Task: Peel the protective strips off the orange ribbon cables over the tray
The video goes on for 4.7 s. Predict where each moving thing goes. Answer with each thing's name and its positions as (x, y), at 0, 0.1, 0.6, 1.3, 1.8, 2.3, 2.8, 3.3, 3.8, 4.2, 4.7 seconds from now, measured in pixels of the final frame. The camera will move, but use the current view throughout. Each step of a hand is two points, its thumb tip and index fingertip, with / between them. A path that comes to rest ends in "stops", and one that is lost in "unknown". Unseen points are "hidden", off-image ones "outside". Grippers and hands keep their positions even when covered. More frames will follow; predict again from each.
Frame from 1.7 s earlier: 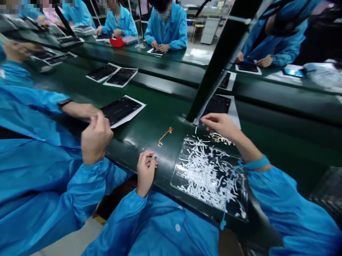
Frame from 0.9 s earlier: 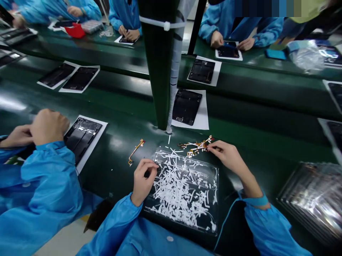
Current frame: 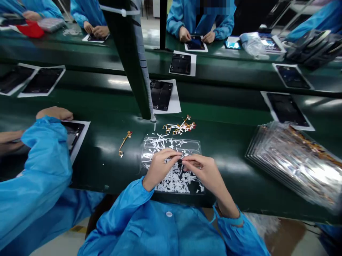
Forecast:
orange ribbon cable: (181, 164) (182, 159) (181, 158) (179, 160) (181, 159) (180, 161) (182, 156) (181, 157) stops
left hand: (180, 155)/(183, 155) (179, 154)/(181, 153) (180, 153)/(181, 152) (175, 155)/(178, 152) (176, 157)/(179, 156) (174, 157)/(176, 157) (183, 160)/(182, 151) (175, 153)/(175, 152) (174, 153)/(175, 153) (164, 147)/(166, 146) (179, 159)/(182, 157)

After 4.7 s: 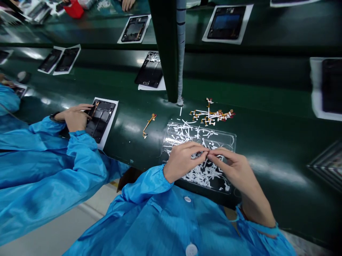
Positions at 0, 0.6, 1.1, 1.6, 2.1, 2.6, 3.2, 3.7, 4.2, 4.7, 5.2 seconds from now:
orange ribbon cable: (208, 153) (244, 155) (216, 153) (212, 149) (211, 148) (209, 147) (209, 147) (205, 146) (203, 148) (200, 150) (173, 152)
left hand: (206, 153)/(210, 151) (184, 141)/(190, 137) (219, 158)/(220, 149) (211, 150)/(206, 145) (209, 153)/(215, 142) (210, 151)/(208, 140) (208, 146)/(206, 139) (205, 148)/(203, 133) (203, 151)/(198, 134) (199, 155)/(194, 136) (174, 158)/(170, 133)
right hand: (209, 158)/(205, 155) (252, 161)/(246, 156) (216, 156)/(222, 124) (214, 156)/(211, 149) (215, 154)/(213, 152) (214, 150)/(213, 152) (214, 153)/(213, 152) (209, 151)/(207, 149) (207, 155)/(205, 153) (204, 155)/(204, 156) (170, 160)/(170, 154)

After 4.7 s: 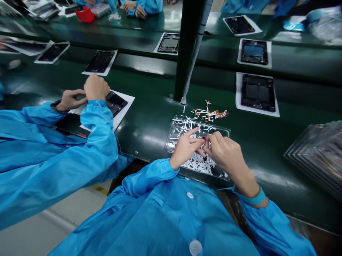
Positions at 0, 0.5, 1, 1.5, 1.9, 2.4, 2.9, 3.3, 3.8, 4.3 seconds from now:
orange ribbon cable: (204, 140) (185, 137) (155, 122) stops
orange ribbon cable: hidden hidden hidden hidden (208, 108) (212, 107) (220, 106) (212, 128) (208, 137) (202, 131)
left hand: (205, 141)/(199, 128) (186, 142)/(185, 118) (146, 137)/(142, 131) (153, 137)/(157, 140) (154, 136)/(158, 138) (153, 139)/(158, 140) (199, 143)/(202, 146) (213, 128)/(213, 126) (211, 143)/(211, 143) (200, 129)/(201, 130)
right hand: (209, 141)/(209, 144) (186, 139)/(184, 137) (150, 109)/(154, 111) (209, 106)/(204, 108) (209, 107)/(206, 110) (214, 102)/(214, 102) (225, 104)/(228, 105) (217, 130)/(215, 127) (210, 135)/(208, 137) (204, 133)/(202, 134)

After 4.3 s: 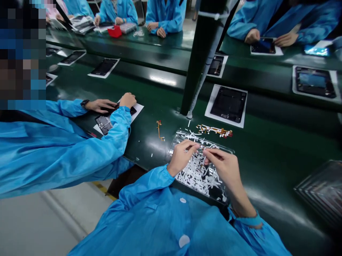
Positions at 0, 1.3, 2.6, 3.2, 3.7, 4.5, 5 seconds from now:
orange ribbon cable: (202, 149) (206, 155) (203, 154) (204, 155) (208, 164) (214, 162) (213, 158)
left hand: (200, 147)/(202, 148) (194, 150)/(199, 148) (196, 151)/(197, 152) (196, 144)/(198, 145) (207, 163)/(207, 163) (217, 167)/(215, 165) (211, 159)/(212, 159)
right hand: (204, 151)/(202, 151) (209, 152)/(206, 154) (206, 155)/(203, 155) (208, 168)/(208, 168) (207, 169)/(205, 166) (212, 164)/(208, 146) (217, 159)/(215, 156)

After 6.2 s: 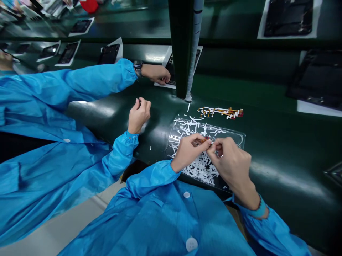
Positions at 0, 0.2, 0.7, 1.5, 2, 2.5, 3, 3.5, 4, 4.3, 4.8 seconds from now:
orange ribbon cable: (210, 141) (210, 141) (211, 140) (213, 139) (209, 140) (159, 121) (158, 116) stops
orange ribbon cable: hidden hidden hidden hidden hidden hidden (215, 110) (243, 97) (221, 146) (226, 152) (229, 157)
left hand: (210, 140)/(206, 144) (211, 141)/(206, 142) (213, 140)/(208, 146) (211, 144)/(214, 146) (200, 145)/(204, 144) (137, 132)/(148, 129) (156, 132)/(160, 137) (161, 132)/(165, 138) (221, 150)/(219, 140) (222, 151)/(222, 147) (225, 153)/(227, 153)
right hand: (215, 145)/(214, 146) (215, 144)/(215, 142) (213, 145)/(213, 148) (214, 145)/(214, 143) (215, 151)/(214, 147) (154, 109)/(156, 112) (213, 112)/(217, 108) (242, 101)/(244, 98) (223, 150)/(221, 146) (229, 156)/(226, 153) (232, 162)/(228, 160)

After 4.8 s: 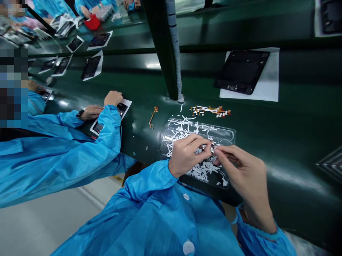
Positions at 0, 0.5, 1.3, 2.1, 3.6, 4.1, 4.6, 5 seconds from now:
orange ribbon cable: (213, 149) (204, 145) (202, 144) (199, 136) (209, 138) (205, 133) (205, 136) (203, 133)
left hand: (209, 145)/(212, 145) (198, 139)/(203, 138) (199, 139)/(199, 138) (193, 129)/(194, 130) (209, 138)/(206, 139) (205, 137)/(203, 135) (204, 137)/(202, 138) (204, 132)/(200, 137)
right hand: (215, 154)/(213, 152) (205, 147)/(204, 146) (203, 141)/(200, 139) (201, 147)/(201, 146) (213, 139)/(208, 120) (209, 135)/(205, 128) (208, 135)/(210, 137) (205, 138)/(206, 139)

